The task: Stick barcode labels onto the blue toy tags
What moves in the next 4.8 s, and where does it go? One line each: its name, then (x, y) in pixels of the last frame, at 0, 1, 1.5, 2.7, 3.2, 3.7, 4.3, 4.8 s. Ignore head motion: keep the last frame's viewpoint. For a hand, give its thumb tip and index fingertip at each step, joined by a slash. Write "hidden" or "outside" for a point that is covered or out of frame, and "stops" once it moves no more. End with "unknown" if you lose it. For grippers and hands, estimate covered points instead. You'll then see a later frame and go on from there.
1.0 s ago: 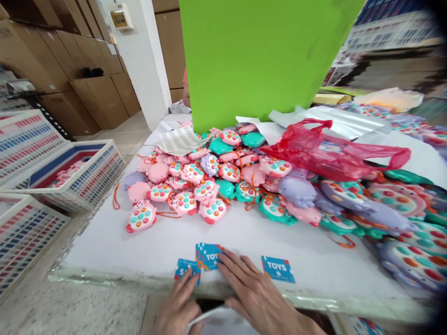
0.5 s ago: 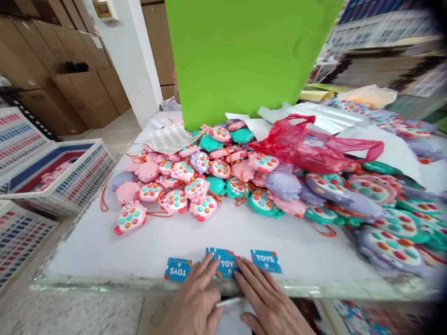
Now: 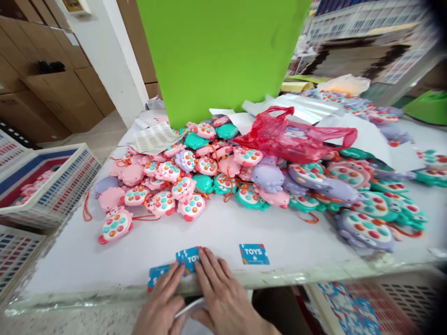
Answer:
white barcode label sheet: (196, 318) outside outside outside (227, 328) stops
white barcode label: hidden (252, 327) hidden outside (231, 262) stops
right hand: (194, 311)/(196, 264) (268, 322)/(267, 329) outside outside/(249, 333) (240, 248)/(239, 258) (233, 250)/(233, 261) stops

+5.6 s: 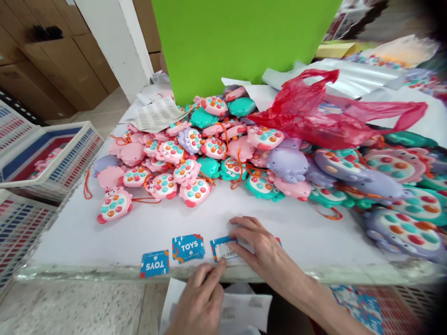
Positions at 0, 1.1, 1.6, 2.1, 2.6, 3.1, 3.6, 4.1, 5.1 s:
blue TOYS tag: (226, 248) (226, 247) (324, 162) hidden hidden hidden hidden hidden hidden
white barcode label sheet: (222, 311) (223, 305) (234, 309) (249, 315) outside outside outside outside outside
white barcode label: (228, 251) (227, 249) (324, 159) hidden hidden hidden hidden hidden hidden
right hand: (233, 241)/(228, 238) (234, 250)/(224, 237) (333, 161)/(319, 153) (268, 306)/(261, 309) outside/(257, 326) outside outside outside outside

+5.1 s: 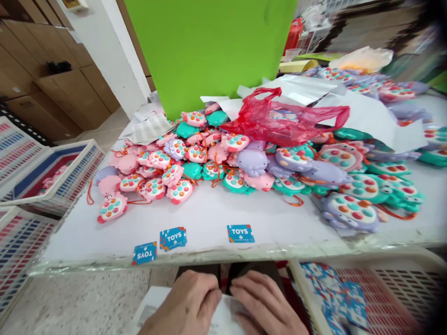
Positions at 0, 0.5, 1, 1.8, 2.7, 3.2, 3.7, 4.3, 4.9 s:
white barcode label sheet: (213, 316) (215, 315) (224, 315) (221, 317) (221, 318) (219, 318) (218, 321) (216, 322) (212, 321)
white barcode label: hidden hidden hidden (236, 302) (238, 308) (235, 307) (242, 310) stops
left hand: (210, 290)/(217, 299) (211, 293)/(218, 298) (219, 293)/(217, 315) (219, 288)/(216, 312) (216, 287)/(212, 310) (215, 285)/(210, 310) (218, 300)/(224, 304) (222, 293)/(228, 311) (219, 287)/(222, 302)

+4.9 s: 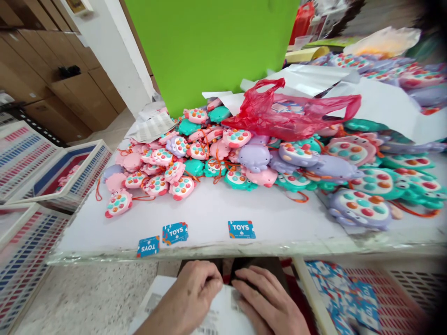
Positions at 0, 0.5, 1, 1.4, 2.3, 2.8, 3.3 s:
white barcode label sheet: (210, 312) (211, 310) (194, 289) (195, 272) (198, 267) stops
white barcode label: (237, 301) (236, 298) (255, 239) (244, 228) stops
left hand: (217, 280)/(221, 294) (214, 278)/(217, 292) (221, 281)/(230, 285) (223, 272)/(232, 273) (226, 268)/(235, 273) (230, 271)/(236, 271) (225, 268)/(236, 265)
right hand: (244, 300)/(233, 285) (248, 296)/(238, 288) (261, 232)/(260, 240) (246, 218)/(245, 226) stops

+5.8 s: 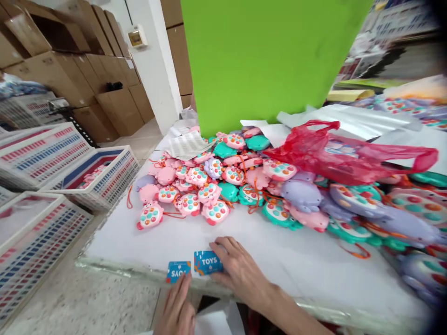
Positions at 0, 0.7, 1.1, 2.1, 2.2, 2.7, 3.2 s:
blue TOYS tag: (210, 262) (236, 261) (275, 266) (296, 273) (299, 274) (293, 279) (293, 279)
blue TOYS tag: hidden (229, 265) (254, 268) (255, 263) (255, 265) (257, 266) (259, 267)
blue TOYS tag: hidden (220, 245) (221, 244) (223, 248) (222, 250) (227, 257) (235, 267)
white barcode label sheet: (210, 323) (199, 314) (214, 306) (215, 311) (215, 315) (214, 317) outside
left hand: (185, 312)/(190, 323) (214, 297)/(219, 301) (231, 297)/(236, 286) (213, 296)/(223, 283) (206, 302)/(217, 282) (196, 303)/(207, 283) (236, 321)/outside
right hand: (215, 278)/(208, 254) (243, 254)/(237, 258) (286, 262)/(278, 261) (281, 296)/(263, 268) (275, 295)/(257, 270) (233, 278)/(222, 267) (280, 334)/(274, 334)

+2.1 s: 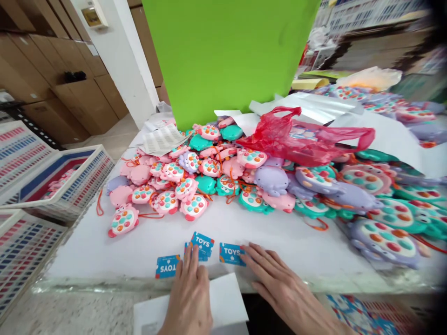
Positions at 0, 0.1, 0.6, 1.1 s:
blue TOYS tag: (203, 244) (202, 246) (205, 253) (210, 263)
blue TOYS tag: (196, 253) (195, 255) (189, 256) (186, 260)
white barcode label sheet: (196, 310) (196, 314) (196, 315) outside
left hand: (194, 295)/(203, 279) (187, 303)/(198, 279) (176, 307)/(188, 283) (211, 320)/(215, 334)
right hand: (257, 280)/(239, 257) (251, 281)/(234, 260) (212, 273)/(200, 264) (253, 322)/(249, 322)

